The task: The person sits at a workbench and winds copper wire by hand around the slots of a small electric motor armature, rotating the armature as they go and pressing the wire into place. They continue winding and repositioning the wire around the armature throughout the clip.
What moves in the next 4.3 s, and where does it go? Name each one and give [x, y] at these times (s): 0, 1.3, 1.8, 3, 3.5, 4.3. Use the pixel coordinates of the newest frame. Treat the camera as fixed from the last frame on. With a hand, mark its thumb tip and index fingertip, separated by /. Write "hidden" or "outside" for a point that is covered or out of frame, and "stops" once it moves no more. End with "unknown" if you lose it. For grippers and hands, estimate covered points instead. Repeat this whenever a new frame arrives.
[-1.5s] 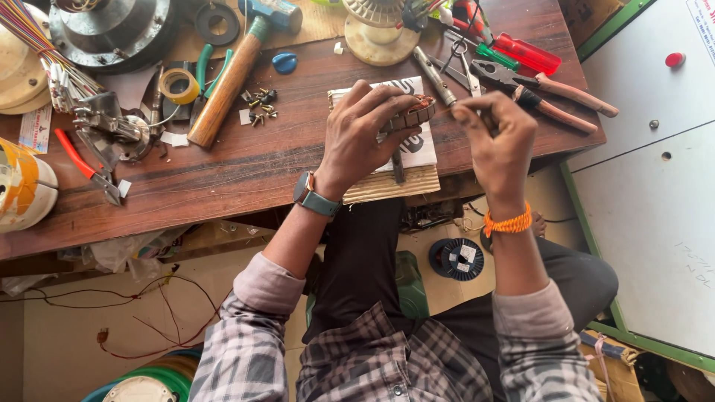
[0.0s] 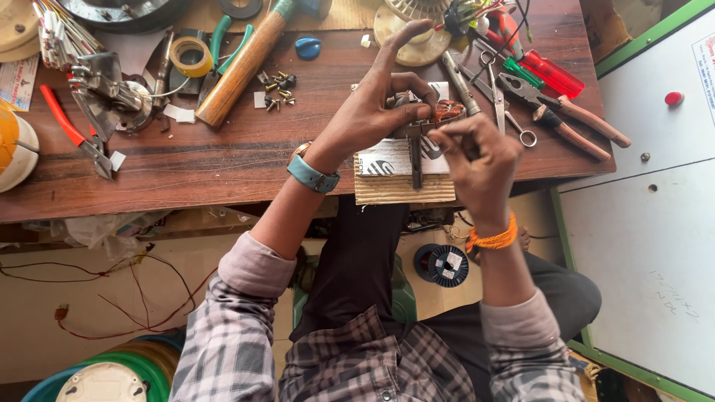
motor armature with copper windings: [425, 118] [435, 127] [424, 122] [440, 127] [423, 123] [440, 119]
thin copper wire: [431, 132] [460, 106] [431, 88] [475, 119] [434, 90] [433, 162]
left hand: [435, 120]/[422, 21] [444, 141]/[446, 110] [434, 116]/[413, 30] [443, 142]/[454, 106] [432, 109]/[406, 27] [452, 138]/[460, 90]
right hand: [434, 131]/[447, 133] [463, 97]/[467, 97] [433, 83]/[440, 81] [477, 117]/[484, 122] [435, 84]/[443, 81] [437, 162]/[439, 164]

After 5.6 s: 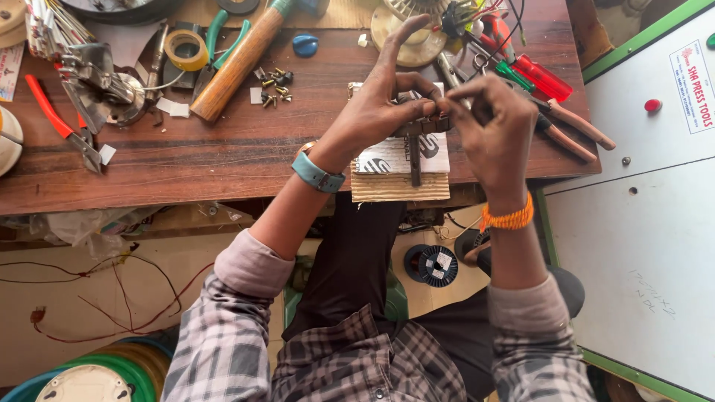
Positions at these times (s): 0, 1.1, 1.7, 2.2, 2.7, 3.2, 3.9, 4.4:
motor armature with copper windings: [420, 122] [439, 126] [434, 126] [426, 124] [437, 122] [435, 126] [421, 112] [419, 126]
thin copper wire: [442, 103] [460, 157] [458, 103] [438, 86] [434, 144] [471, 144] [446, 97] [434, 114]
left hand: [437, 113]/[419, 21] [443, 141]/[454, 108] [439, 139]/[446, 108] [445, 110]/[428, 23] [434, 116]/[440, 53] [444, 141]/[454, 109] [442, 134]/[423, 78] [429, 110]/[420, 21]
right hand: [441, 97]/[451, 97] [460, 156]/[464, 160] [460, 97]/[464, 98] [443, 82]/[451, 78] [433, 145]/[439, 149] [470, 142]/[474, 148] [446, 92]/[451, 91] [437, 112]/[445, 111]

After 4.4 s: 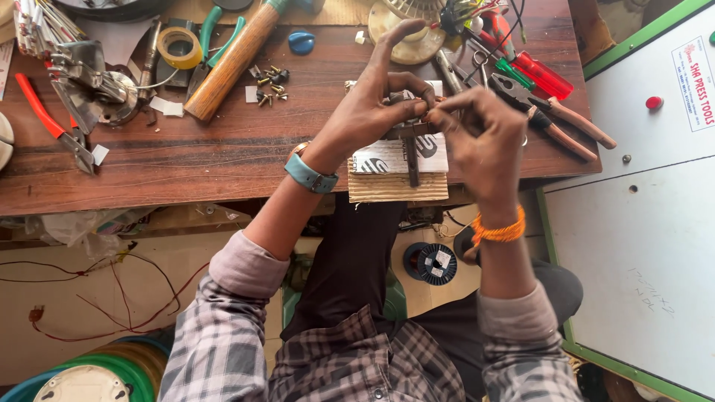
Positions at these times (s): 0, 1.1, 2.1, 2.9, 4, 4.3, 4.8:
motor armature with copper windings: [416, 125] [428, 125] [418, 116] [413, 120] [423, 128] [431, 129] [423, 129]
thin copper wire: [431, 113] [466, 131] [426, 80] [411, 148] [465, 136] [461, 115] [465, 125]
left hand: [426, 109]/[416, 17] [433, 136]/[445, 104] [430, 99]/[402, 11] [409, 117]/[410, 67] [434, 134]/[438, 107] [433, 141]/[437, 113] [426, 139]/[430, 112]
right hand: [434, 111]/[442, 110] [467, 130]/[473, 134] [430, 82]/[438, 71] [412, 148]/[420, 147] [469, 143]/[471, 146] [465, 111]/[471, 114] [466, 123]/[471, 124]

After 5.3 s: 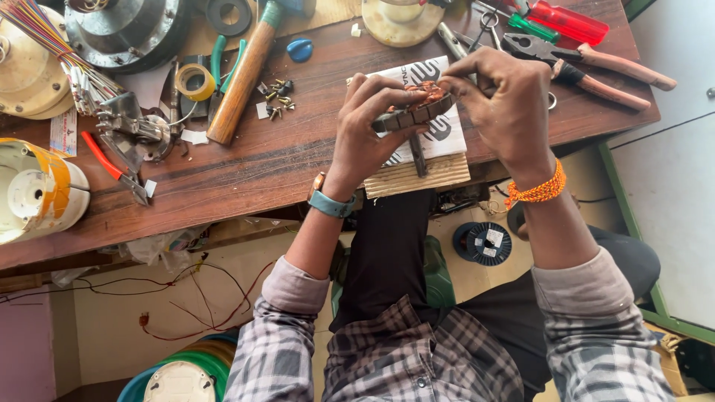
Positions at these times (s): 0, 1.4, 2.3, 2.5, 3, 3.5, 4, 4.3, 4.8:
motor armature with copper windings: [414, 109] [426, 102] [421, 106] [421, 105] [416, 100] [412, 103] [428, 99] [425, 97] [433, 101]
thin copper wire: [441, 82] [426, 138] [452, 93] [450, 88] [430, 71] [429, 89] [431, 122] [431, 128] [474, 121]
left hand: [426, 127]/[421, 94] [427, 106]/[424, 40] [432, 121]/[428, 90] [433, 121]/[429, 88] [425, 110]/[389, 30] [429, 96]/outside [432, 93]/[436, 79] [424, 99]/[427, 84] [437, 117]/[441, 80]
right hand: [444, 76]/[448, 71] [427, 136]/[434, 142] [452, 89]/[462, 90] [452, 84]/[459, 85] [437, 61]/[436, 60] [426, 85]/[439, 87] [428, 119]/[440, 124] [429, 126]/[438, 133] [474, 117]/[480, 123]

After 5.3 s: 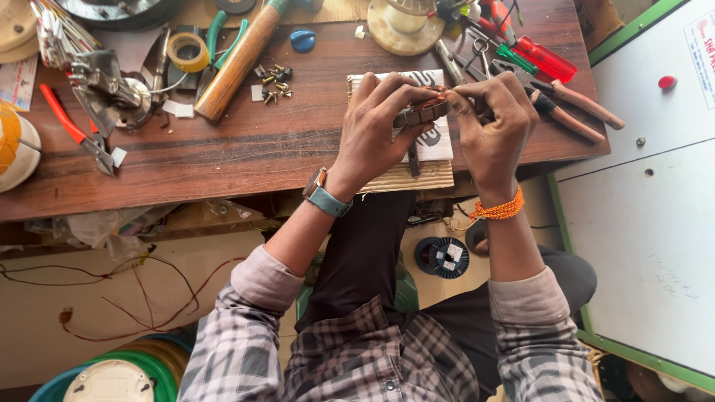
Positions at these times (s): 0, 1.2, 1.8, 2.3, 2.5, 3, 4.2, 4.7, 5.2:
motor armature with copper windings: [420, 112] [424, 105] [438, 109] [417, 109] [417, 110] [428, 105] [421, 106] stops
thin copper wire: [447, 94] [426, 149] [470, 103] [430, 73] [428, 67] [430, 137] [435, 75] [433, 99] [417, 140]
left hand: [428, 128]/[433, 95] [433, 134]/[435, 63] [438, 126]/[443, 93] [429, 94]/[402, 18] [433, 97]/outside [429, 100]/[435, 44] [435, 108]/[415, 37] [433, 109]/[414, 9] [413, 112]/[416, 81]
right hand: [445, 92]/[459, 92] [427, 149]/[432, 153] [473, 100]/[481, 103] [431, 67]/[435, 64] [431, 65]/[436, 59] [431, 137]/[435, 140] [434, 72]/[439, 69] [433, 97]/[443, 96] [415, 141]/[418, 145]

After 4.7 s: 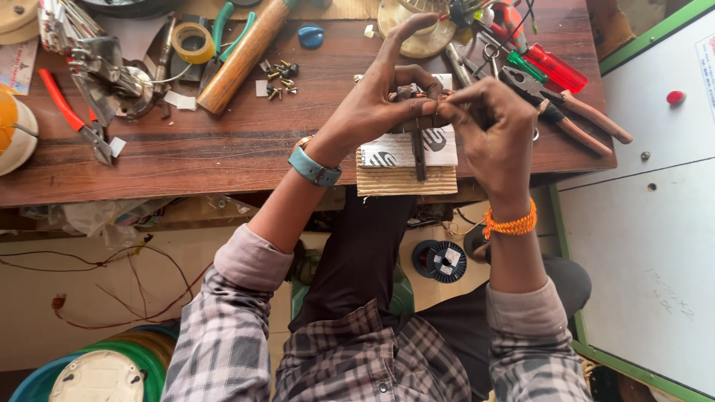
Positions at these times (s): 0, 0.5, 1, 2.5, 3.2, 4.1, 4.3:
motor armature with copper windings: [420, 118] [423, 114] [438, 114] [430, 114] [442, 117] stops
thin copper wire: [441, 106] [422, 146] [471, 141] [439, 124] [460, 150] [466, 88] [460, 89]
left hand: [441, 116]/[427, 12] [421, 118]/[424, 86] [444, 131]/[444, 99] [438, 110]/[427, 15] [450, 134]/[450, 96] [448, 130]/[444, 101] [448, 132]/[443, 101]
right hand: [441, 103]/[451, 103] [421, 147]/[423, 151] [470, 139]/[472, 145] [435, 121]/[446, 117] [460, 149]/[465, 152] [466, 83]/[473, 81] [463, 79]/[467, 78]

